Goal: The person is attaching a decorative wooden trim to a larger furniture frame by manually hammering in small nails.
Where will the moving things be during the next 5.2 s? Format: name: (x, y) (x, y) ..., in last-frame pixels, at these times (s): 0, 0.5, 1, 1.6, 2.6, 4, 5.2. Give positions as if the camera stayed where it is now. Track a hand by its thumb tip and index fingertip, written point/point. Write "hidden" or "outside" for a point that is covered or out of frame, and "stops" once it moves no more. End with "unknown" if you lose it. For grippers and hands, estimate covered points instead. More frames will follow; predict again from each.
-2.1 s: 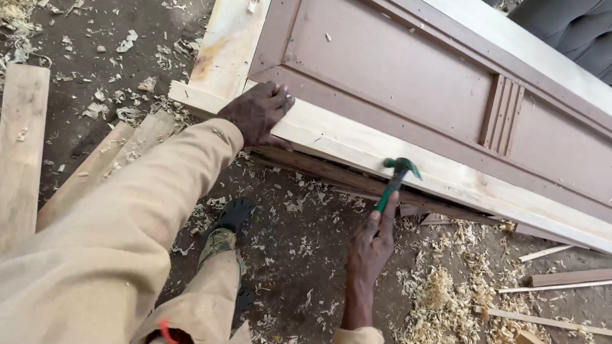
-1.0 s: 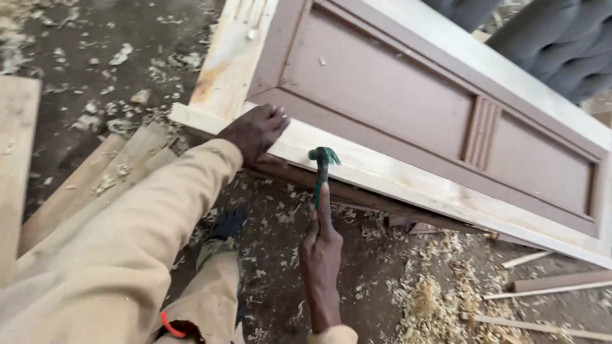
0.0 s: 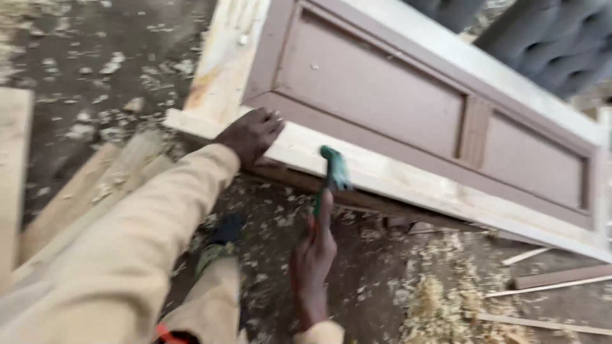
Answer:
green claw hammer: (329, 185) (311, 178) (309, 180) (312, 189) (174, 138) (214, 133) (219, 153)
left hand: (282, 165)/(277, 120) (277, 171)/(269, 141) (152, 96)/(171, 100) (144, 91)/(176, 110) (138, 91)/(172, 109) (135, 85)/(169, 100) (138, 97)/(176, 110)
right hand: (312, 217)/(327, 193) (305, 216)/(316, 191) (301, 214)/(314, 190) (303, 222)/(317, 200) (189, 178)/(189, 144) (200, 171)/(196, 140) (236, 195)/(238, 161)

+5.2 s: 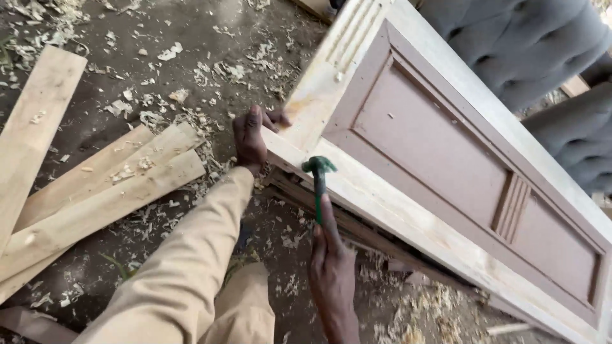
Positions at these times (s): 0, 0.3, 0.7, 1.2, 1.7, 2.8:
green claw hammer: (319, 184) (354, 172) (329, 165) (347, 156) (327, 174) (321, 181)
right hand: (327, 231)/(337, 197) (345, 221)/(361, 184) (338, 215)/(346, 172) (340, 214)/(347, 177) (333, 215)/(341, 179) (328, 220)/(340, 194)

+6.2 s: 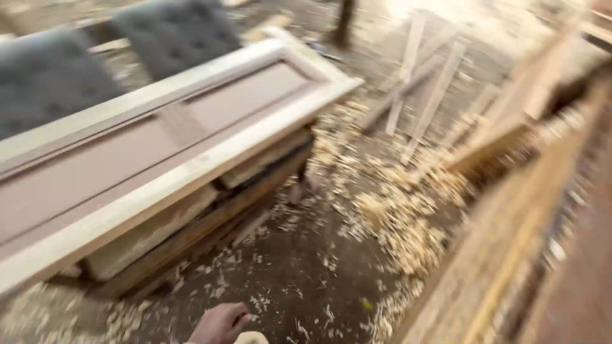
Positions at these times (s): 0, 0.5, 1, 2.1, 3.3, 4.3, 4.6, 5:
green claw hammer: hidden hidden hidden (186, 163) (195, 152) (195, 161) (194, 166) (207, 163)
left hand: (246, 314)/(239, 321) (255, 295)/(257, 297) (232, 261)/(240, 250) (171, 171)/(169, 177) (176, 171)/(172, 176) (179, 174)/(171, 174) (181, 179)/(176, 176) (168, 173)/(164, 172)

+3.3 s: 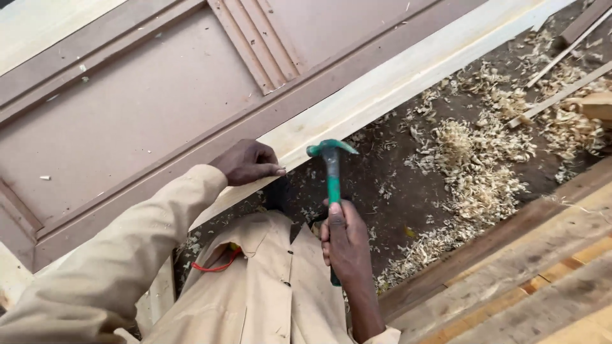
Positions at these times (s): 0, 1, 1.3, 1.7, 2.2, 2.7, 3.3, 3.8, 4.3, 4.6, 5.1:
green claw hammer: (333, 182) (322, 180) (320, 187) (342, 186) (302, 186) (247, 167) (221, 174) (215, 159) (249, 158) (258, 152) (244, 120)
small metal nail: (285, 172) (284, 167) (282, 168) (274, 172) (265, 177) stops
small metal nail: hidden hidden hidden hidden (213, 192) (192, 175) (181, 172) (180, 169) (211, 163) (228, 159) (243, 153)
left hand: (282, 171)/(273, 173) (283, 168)/(270, 163) (284, 174)/(275, 165) (274, 184)/(268, 179) (195, 182)/(193, 187) (196, 174)/(191, 177) (184, 175)/(183, 180) (182, 170)/(185, 171) (225, 183)/(228, 182) (230, 167)/(236, 172) (243, 161)/(247, 169)
right hand: (330, 204)/(317, 207) (339, 195)/(323, 205) (332, 202)/(318, 210) (349, 200)/(329, 208) (301, 216)/(311, 201) (260, 181)/(261, 156) (232, 174)/(228, 156) (224, 172)/(224, 151) (260, 167)/(262, 147) (265, 167)/(270, 142) (252, 119)/(251, 107)

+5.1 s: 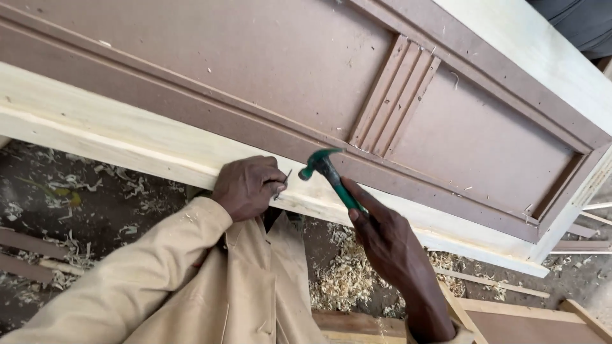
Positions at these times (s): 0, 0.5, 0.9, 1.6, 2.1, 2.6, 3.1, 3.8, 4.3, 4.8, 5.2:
green claw hammer: (338, 187) (335, 169) (341, 151) (338, 159) (346, 155) (331, 168) (326, 198) (317, 171) (325, 244) (283, 275) (267, 284)
small metal nail: (288, 176) (288, 173) (288, 171) (286, 176) (287, 174) (285, 175) (280, 177) (282, 182) (272, 177) (261, 171) (253, 167)
left hand: (283, 183)/(277, 190) (284, 183)/(278, 188) (283, 182)/(277, 185) (280, 188)/(274, 192) (280, 186)/(273, 191) (278, 187)/(275, 191) (275, 191)/(277, 190) (276, 194)/(278, 193) (243, 167)/(248, 164) (245, 174)/(242, 170) (236, 175)/(237, 171)
right hand: (354, 207)/(349, 177) (358, 184)/(346, 158) (358, 175)/(345, 154) (360, 177)/(340, 164) (362, 180)/(345, 159) (349, 196)/(329, 189) (345, 218)/(334, 184) (329, 194)/(316, 167) (301, 276)/(303, 270) (253, 314)/(282, 291) (242, 317)/(263, 303)

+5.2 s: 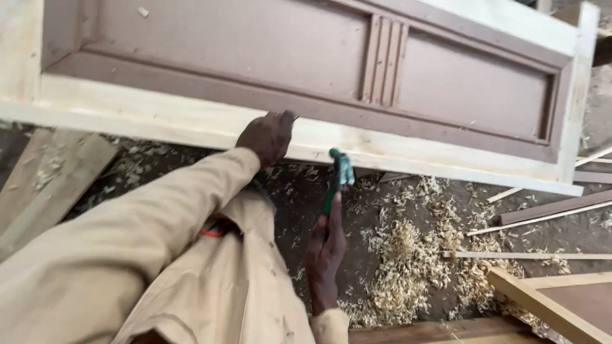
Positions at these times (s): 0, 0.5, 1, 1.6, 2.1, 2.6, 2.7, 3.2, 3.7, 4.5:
green claw hammer: (335, 186) (325, 189) (345, 203) (339, 175) (343, 183) (371, 188) (336, 180) (329, 180) (342, 188) (327, 195)
small metal nail: (295, 118) (295, 123) (293, 123) (290, 119) (295, 126) (290, 119) (288, 118) (282, 110) (301, 137) (310, 155)
left hand: (283, 128)/(283, 126) (286, 131)/(285, 126) (289, 129)/(283, 128) (283, 129)/(286, 124) (286, 133)/(290, 128) (284, 124)/(285, 120) (282, 125)/(282, 121) (279, 116)/(282, 114) (290, 132)/(289, 134) (305, 142)/(303, 152)
right hand: (321, 224)/(336, 202) (318, 223)/(329, 203) (328, 231)/(344, 214) (340, 211)/(348, 182) (342, 216)/(351, 188) (341, 215)/(359, 191) (330, 215)/(344, 192) (334, 203)/(345, 180) (333, 215)/(345, 193) (322, 228)/(335, 204)

